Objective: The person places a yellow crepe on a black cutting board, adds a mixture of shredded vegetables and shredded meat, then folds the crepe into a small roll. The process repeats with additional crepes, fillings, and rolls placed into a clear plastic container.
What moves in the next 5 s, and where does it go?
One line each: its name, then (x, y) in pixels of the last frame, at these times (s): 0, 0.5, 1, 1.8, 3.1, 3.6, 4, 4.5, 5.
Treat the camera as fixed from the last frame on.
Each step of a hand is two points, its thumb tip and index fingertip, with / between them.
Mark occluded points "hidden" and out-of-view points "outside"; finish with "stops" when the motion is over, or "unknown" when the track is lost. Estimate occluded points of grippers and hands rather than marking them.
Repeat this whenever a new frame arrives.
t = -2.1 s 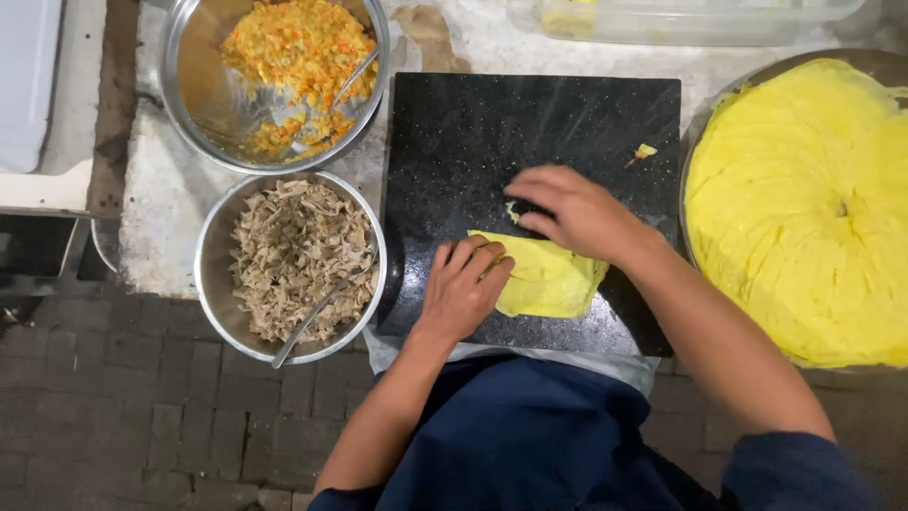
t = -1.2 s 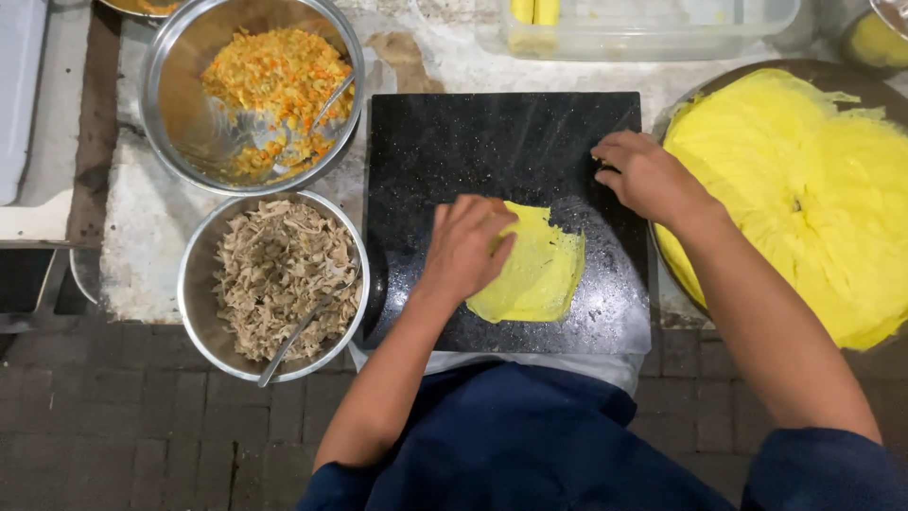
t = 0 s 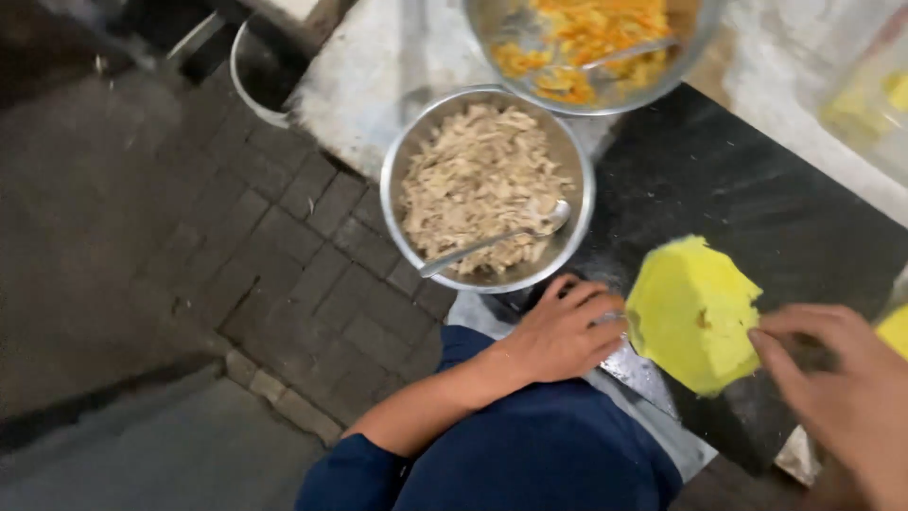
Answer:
metal spoon: (613, 58) (613, 58) (613, 58) (602, 45) (598, 58) (584, 75) (719, 205) (695, 358) (705, 369)
spoonful of orange vegetable filling: hidden hidden hidden hidden (567, 50) (542, 68) (682, 183) (681, 339) (694, 342)
left hand: (624, 337)/(625, 328) (499, 323)/(496, 311) (506, 313)/(499, 304) (604, 296)/(603, 289) (610, 295)/(609, 286) (612, 296)/(607, 288) (621, 301)/(627, 288) (696, 345)/(706, 337) (704, 354)/(717, 351)
right hand: (759, 337)/(762, 326) (496, 222)/(475, 205) (515, 185)/(485, 166) (604, 32)/(613, 37) (633, 53)/(612, 54) (602, 62)/(587, 64) (752, 218)/(734, 207) (712, 397)/(707, 370) (724, 403)/(721, 378)

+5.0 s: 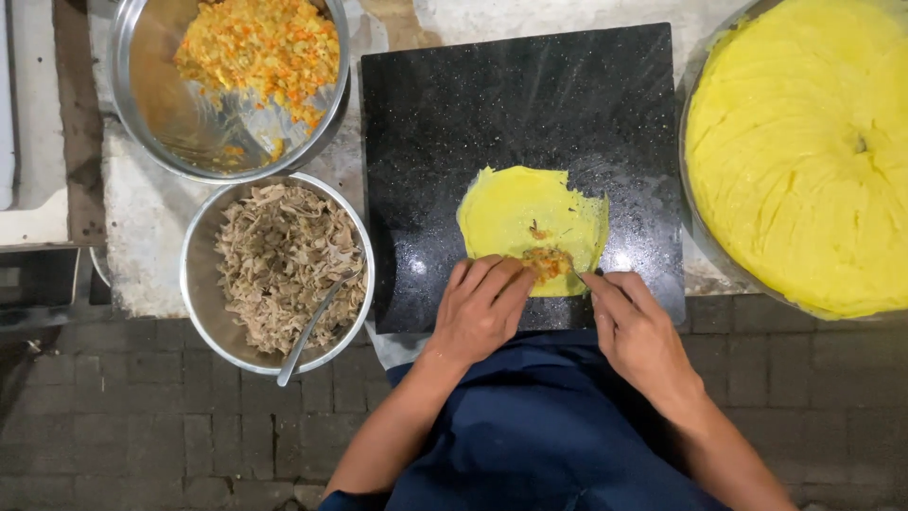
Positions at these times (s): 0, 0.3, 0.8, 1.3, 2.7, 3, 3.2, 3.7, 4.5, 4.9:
metal spoon: (580, 273) (587, 275) (519, 166) (310, 122) stops
spoonful of orange vegetable filling: (545, 263) (555, 259) (525, 278) (525, 279) (528, 273) (528, 273) (528, 273) (526, 278) (539, 286) (539, 286)
left hand: (529, 282)/(539, 271) (548, 281)/(553, 273) (514, 296)/(502, 254) (495, 295)/(502, 275) (543, 311)/(525, 315) (533, 324)/(520, 316) (525, 323)/(510, 316) (524, 287)/(522, 276) (502, 290)/(518, 286) (503, 302)/(497, 299)
right hand: (599, 297)/(583, 278) (599, 293)/(586, 276) (537, 198)/(517, 173) (405, 187)/(389, 155) (563, 324)/(565, 308) (550, 316)/(550, 309) (550, 318)/(551, 314) (535, 289)/(533, 272) (563, 272)/(558, 260) (303, 290)/(273, 281)

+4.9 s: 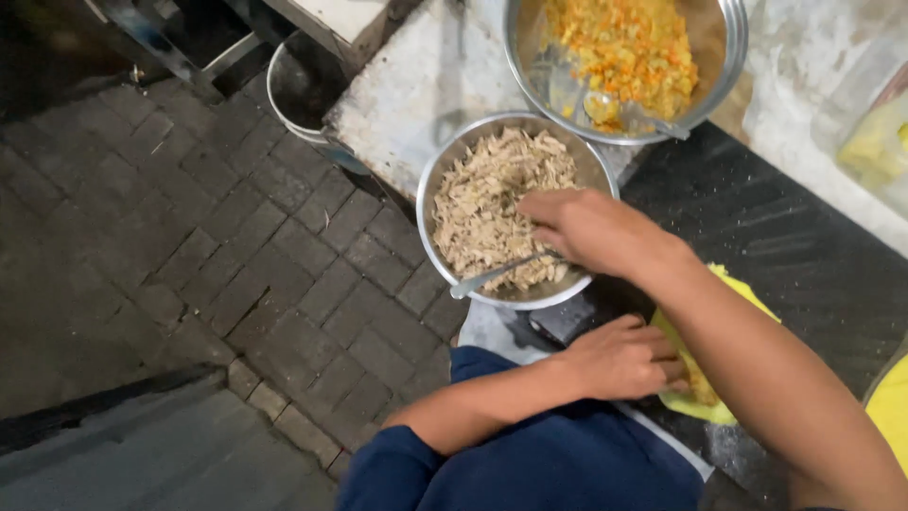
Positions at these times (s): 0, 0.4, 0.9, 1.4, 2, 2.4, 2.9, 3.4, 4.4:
pinch of shredded meat: hidden (490, 240) (544, 201) (732, 342) (720, 372) (734, 380) (737, 380) (706, 369) (727, 371)
left hand: (690, 377)/(670, 369) (681, 368)/(667, 359) (678, 368)/(658, 362) (679, 339)/(690, 331) (638, 287)/(654, 279) (712, 376)/(737, 367) (716, 381)/(731, 376) (666, 347)/(681, 335) (705, 357)/(735, 363)
right hand: (539, 237)/(516, 210) (513, 250)/(472, 238) (532, 218)/(531, 189) (729, 356)/(718, 324) (749, 397)/(740, 371) (755, 414)/(751, 384) (750, 412)/(746, 397) (736, 392)/(729, 376) (729, 377)/(731, 358)

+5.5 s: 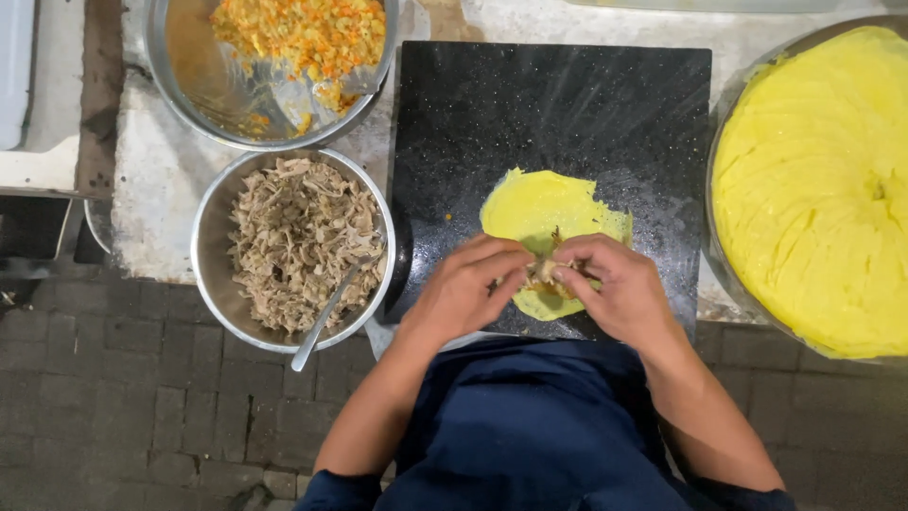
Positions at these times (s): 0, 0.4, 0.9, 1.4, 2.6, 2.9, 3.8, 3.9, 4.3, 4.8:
left hand: (525, 273)/(538, 264) (527, 275)/(533, 274) (525, 289)/(537, 280) (522, 299)/(536, 273) (547, 278)/(543, 278) (543, 253)/(546, 246) (554, 265)/(560, 238) (552, 264)/(558, 238) (532, 274)/(535, 237) (497, 262)/(496, 252)
right hand: (561, 273)/(557, 257) (597, 268)/(584, 246) (588, 279)/(578, 258) (384, 224)/(350, 223) (541, 305)/(564, 258) (552, 279)/(569, 226) (564, 265)/(559, 237) (565, 264)/(558, 238) (578, 276)/(583, 241) (609, 270)/(610, 263)

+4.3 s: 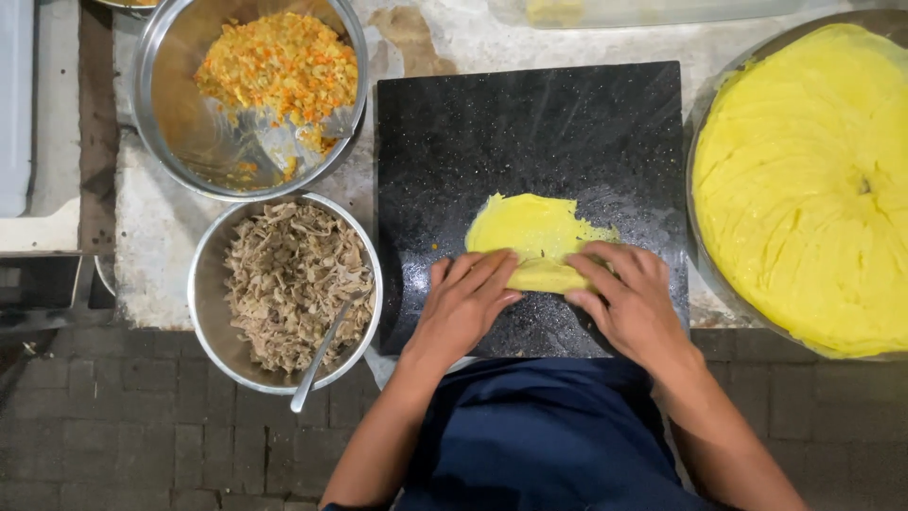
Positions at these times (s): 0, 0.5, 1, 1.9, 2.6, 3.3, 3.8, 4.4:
thin yellow crepe: (539, 246) (542, 249) (542, 244) (545, 233) (543, 229) (548, 221) (548, 211) (546, 202)
left hand: (519, 297)/(519, 260) (484, 287)/(482, 277) (534, 302)/(538, 284) (520, 268)/(496, 226) (531, 242)/(537, 227) (546, 247)/(547, 221) (535, 196)/(531, 187) (537, 223)/(537, 186)
right hand: (566, 294)/(568, 259) (597, 285)/(596, 279) (544, 304)/(546, 278) (571, 270)/(590, 229) (560, 247)/(557, 235) (564, 222)/(556, 197) (559, 214)/(555, 200) (552, 220)/(539, 189)

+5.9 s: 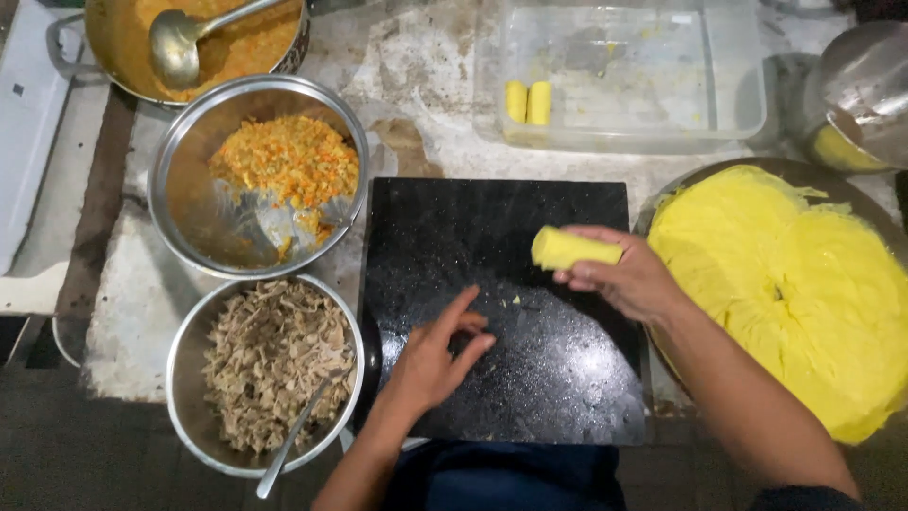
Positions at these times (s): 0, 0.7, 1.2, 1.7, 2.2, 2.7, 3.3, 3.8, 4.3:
thin yellow crepe: (575, 250) (561, 101) (555, 110) stops
thin yellow crepe: hidden hidden hidden hidden (873, 297) (880, 287) (882, 286) (852, 227) (855, 207)
left hand: (489, 341)/(476, 290) (476, 381)/(454, 363) (472, 380)/(452, 358) (507, 368)/(488, 345) (793, 334)/(802, 326) (840, 317)/(825, 314) (859, 308)/(859, 294) (867, 201)/(857, 202) (812, 161)/(810, 178)
right hand: (576, 272)/(568, 231) (561, 117)/(564, 94) (566, 104)/(560, 104) (807, 236)/(801, 217) (880, 359)/(876, 334) (896, 333)/(889, 327) outside (848, 243)/(881, 208) outside

